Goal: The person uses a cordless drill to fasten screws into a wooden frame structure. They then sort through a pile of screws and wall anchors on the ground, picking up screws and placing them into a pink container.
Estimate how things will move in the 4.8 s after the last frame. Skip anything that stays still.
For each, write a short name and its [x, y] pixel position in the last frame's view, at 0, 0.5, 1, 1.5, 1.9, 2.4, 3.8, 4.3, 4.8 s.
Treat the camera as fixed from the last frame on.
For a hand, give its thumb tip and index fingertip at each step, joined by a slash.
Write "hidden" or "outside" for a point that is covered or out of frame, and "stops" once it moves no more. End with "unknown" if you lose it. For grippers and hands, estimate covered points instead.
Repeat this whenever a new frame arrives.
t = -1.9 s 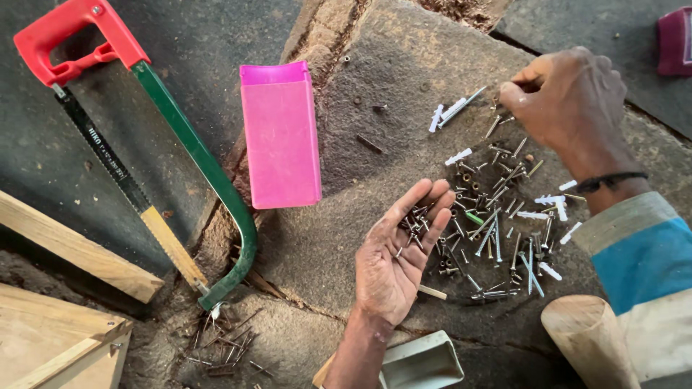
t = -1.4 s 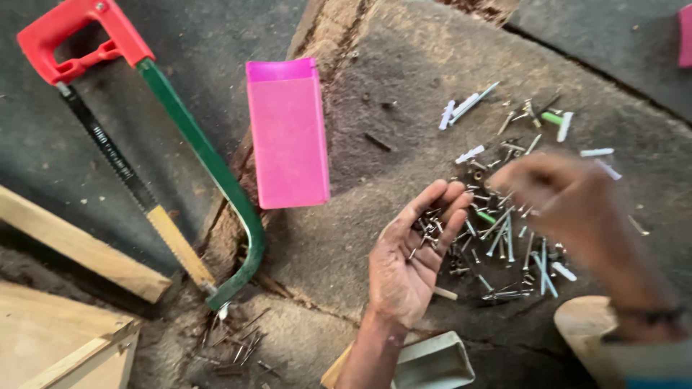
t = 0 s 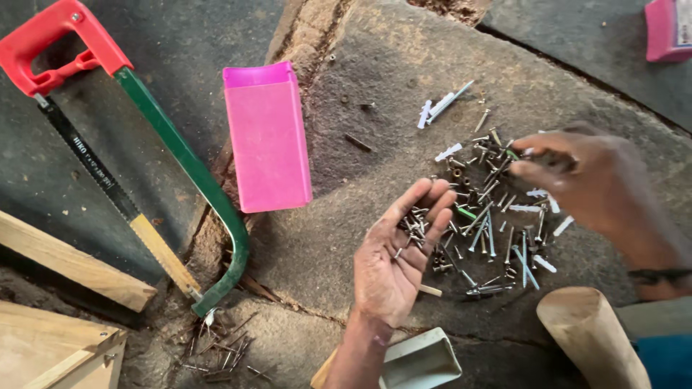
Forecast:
handful of small dark screws: [414, 225] [409, 225] [410, 225] [412, 225] [398, 224] [417, 230] [402, 227] [403, 228] [395, 227]
pile of mixed screws and wall anchors: [492, 205] [485, 206] [485, 206] [485, 206] [485, 206] [485, 206] [477, 206] stops
green wall anchor: [511, 155] [495, 135] stops
left hand: [393, 207]/[426, 182] [383, 209]/[417, 184] [383, 209]/[420, 183] [391, 206]/[425, 181] [372, 208]/[406, 182] [396, 211]/[428, 188] [383, 211]/[412, 189] [382, 211]/[413, 189] [374, 209]/[405, 188]
right hand: [526, 170]/[528, 151] [540, 135]/[547, 130] [516, 146]/[520, 136] [493, 189]/[495, 179] [491, 216]/[492, 196] [473, 218]/[473, 209] [461, 206]/[469, 195] [456, 201]/[445, 176] [451, 203]/[459, 190]

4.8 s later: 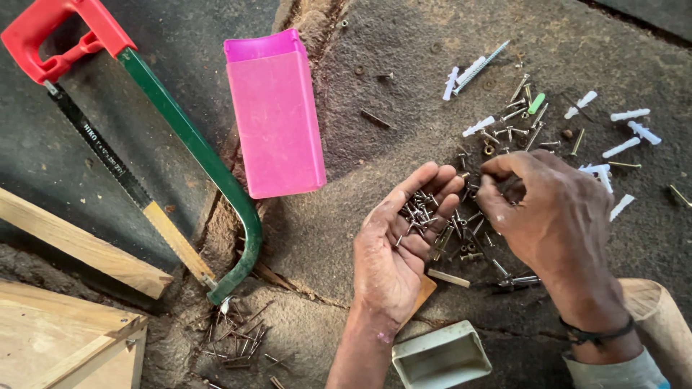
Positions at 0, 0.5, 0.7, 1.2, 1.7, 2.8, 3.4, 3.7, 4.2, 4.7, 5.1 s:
handful of small dark screws: [418, 212] [422, 210] [430, 211] [422, 212] [439, 216] [422, 210] [411, 208] [406, 208] [412, 209] [402, 208] [395, 205]
left hand: [395, 192]/[430, 168] [398, 190]/[433, 166] [403, 192]/[441, 168] [399, 193]/[432, 168] [419, 195]/[451, 173] [400, 193]/[433, 167] [387, 192]/[417, 166] [382, 192]/[412, 166] [389, 193]/[420, 166] [378, 193]/[410, 164] [371, 190]/[399, 162]
right hand: [483, 183]/[493, 169] [486, 187]/[500, 172] [483, 202]/[481, 196] [514, 213]/[513, 192] [495, 215]/[495, 197] [480, 223]/[492, 214] [487, 194]/[497, 181] [471, 205]/[480, 191] [475, 167]/[480, 153] [456, 181]/[466, 164] [456, 182]/[466, 174]

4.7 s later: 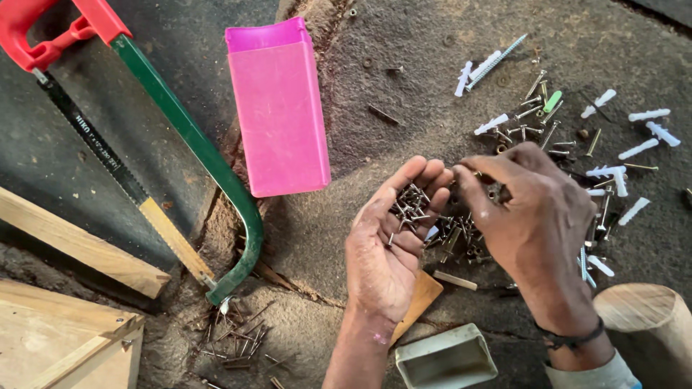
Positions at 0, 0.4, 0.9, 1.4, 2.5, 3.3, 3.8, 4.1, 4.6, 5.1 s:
handful of small dark screws: [410, 206] [403, 204] [390, 202] [397, 204] [387, 200] [382, 201] [399, 204] [387, 202] [382, 201] [394, 204]
left hand: [385, 191]/[418, 161] [378, 188]/[407, 159] [362, 189]/[392, 159] [374, 190]/[404, 160] [358, 188]/[390, 156] [357, 186]/[388, 156] [372, 187]/[404, 157] [362, 187]/[394, 158] [353, 187]/[386, 157] [368, 187]/[401, 158]
right hand: [465, 179]/[475, 162] [465, 181]/[475, 172] [445, 184]/[453, 176] [468, 224]/[468, 207] [471, 193]/[477, 173] [439, 234]/[445, 211] [452, 229]/[460, 214] [469, 260]/[473, 245] [455, 253]/[449, 234] [450, 227]/[450, 208]

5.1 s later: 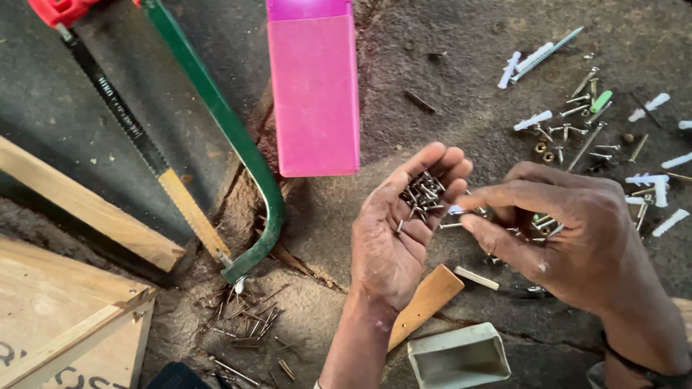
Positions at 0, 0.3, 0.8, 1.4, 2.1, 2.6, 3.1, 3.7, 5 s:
handful of small dark screws: [423, 194] [438, 205] [441, 202] [441, 203] [440, 203] [454, 214] [429, 201] [459, 213] [408, 195]
left hand: [398, 175]/[434, 147] [415, 181]/[453, 159] [415, 182]/[455, 156] unknown
right hand: [478, 223]/[478, 204] [552, 209]/[561, 192] [517, 244]/[534, 229] [494, 256]/[522, 242] [487, 253]/[513, 249] [526, 218]/[531, 206] [509, 227]/[518, 208] [521, 217]/[518, 204] [437, 267]/[466, 274]

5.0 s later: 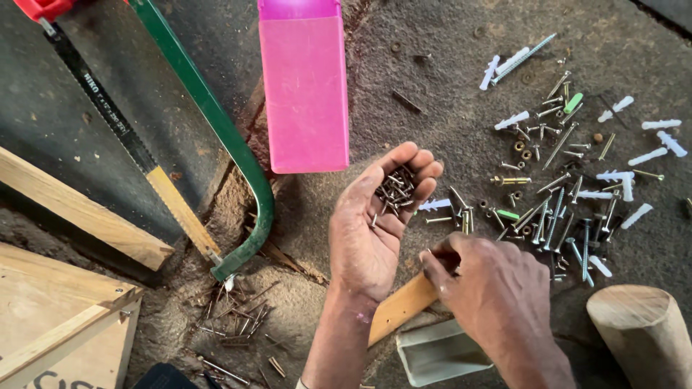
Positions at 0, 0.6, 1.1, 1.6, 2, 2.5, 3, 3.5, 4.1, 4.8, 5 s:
handful of small dark screws: [396, 189] [431, 205] [438, 211] [456, 217] [449, 219] [469, 226] [462, 226] [469, 227] [467, 225] [473, 228] [472, 227]
left hand: [373, 168]/[407, 149] [417, 178]/[450, 169] [437, 191]/[463, 177] [437, 187]/[475, 185] [437, 190]/[470, 183] [460, 199]/[495, 196] [454, 199]/[486, 193] [462, 199]/[495, 194] stops
right hand: [423, 261]/[451, 267] [558, 203]/[566, 197] [513, 208]/[523, 189] [542, 208]/[541, 197] [516, 257]/[522, 243] [517, 243]/[524, 234] [533, 208]/[553, 197] [557, 202]/[564, 192] [575, 203]/[579, 188] [556, 236]/[560, 216] [557, 233]/[563, 216]

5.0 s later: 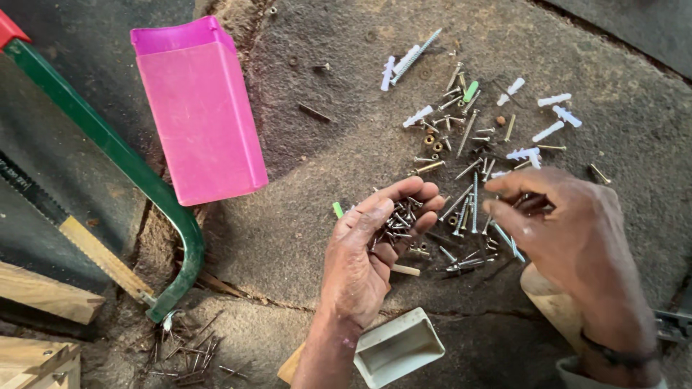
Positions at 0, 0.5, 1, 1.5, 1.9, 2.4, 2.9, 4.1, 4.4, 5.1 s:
handful of small dark screws: [399, 219] [400, 218] [397, 218] [398, 219] [396, 218] [394, 218] [395, 217] [394, 220] [388, 220] [411, 227]
left hand: [384, 198]/[414, 182] [381, 197]/[414, 180] [374, 194]/[412, 179] [376, 194]/[412, 178] [373, 194]/[410, 178] [373, 192]/[408, 177] [372, 194]/[409, 178] [375, 196]/[410, 181] [372, 197]/[404, 181] [396, 202]/[428, 189]
right hand: [487, 210]/[491, 192] [483, 217]/[486, 200] [487, 216]/[487, 200] [494, 219]/[496, 210] [502, 218]/[505, 200] [505, 206]/[514, 199] [526, 176]/[533, 165] [539, 265]/[563, 256] [537, 273]/[549, 272] [488, 248]/[501, 247]

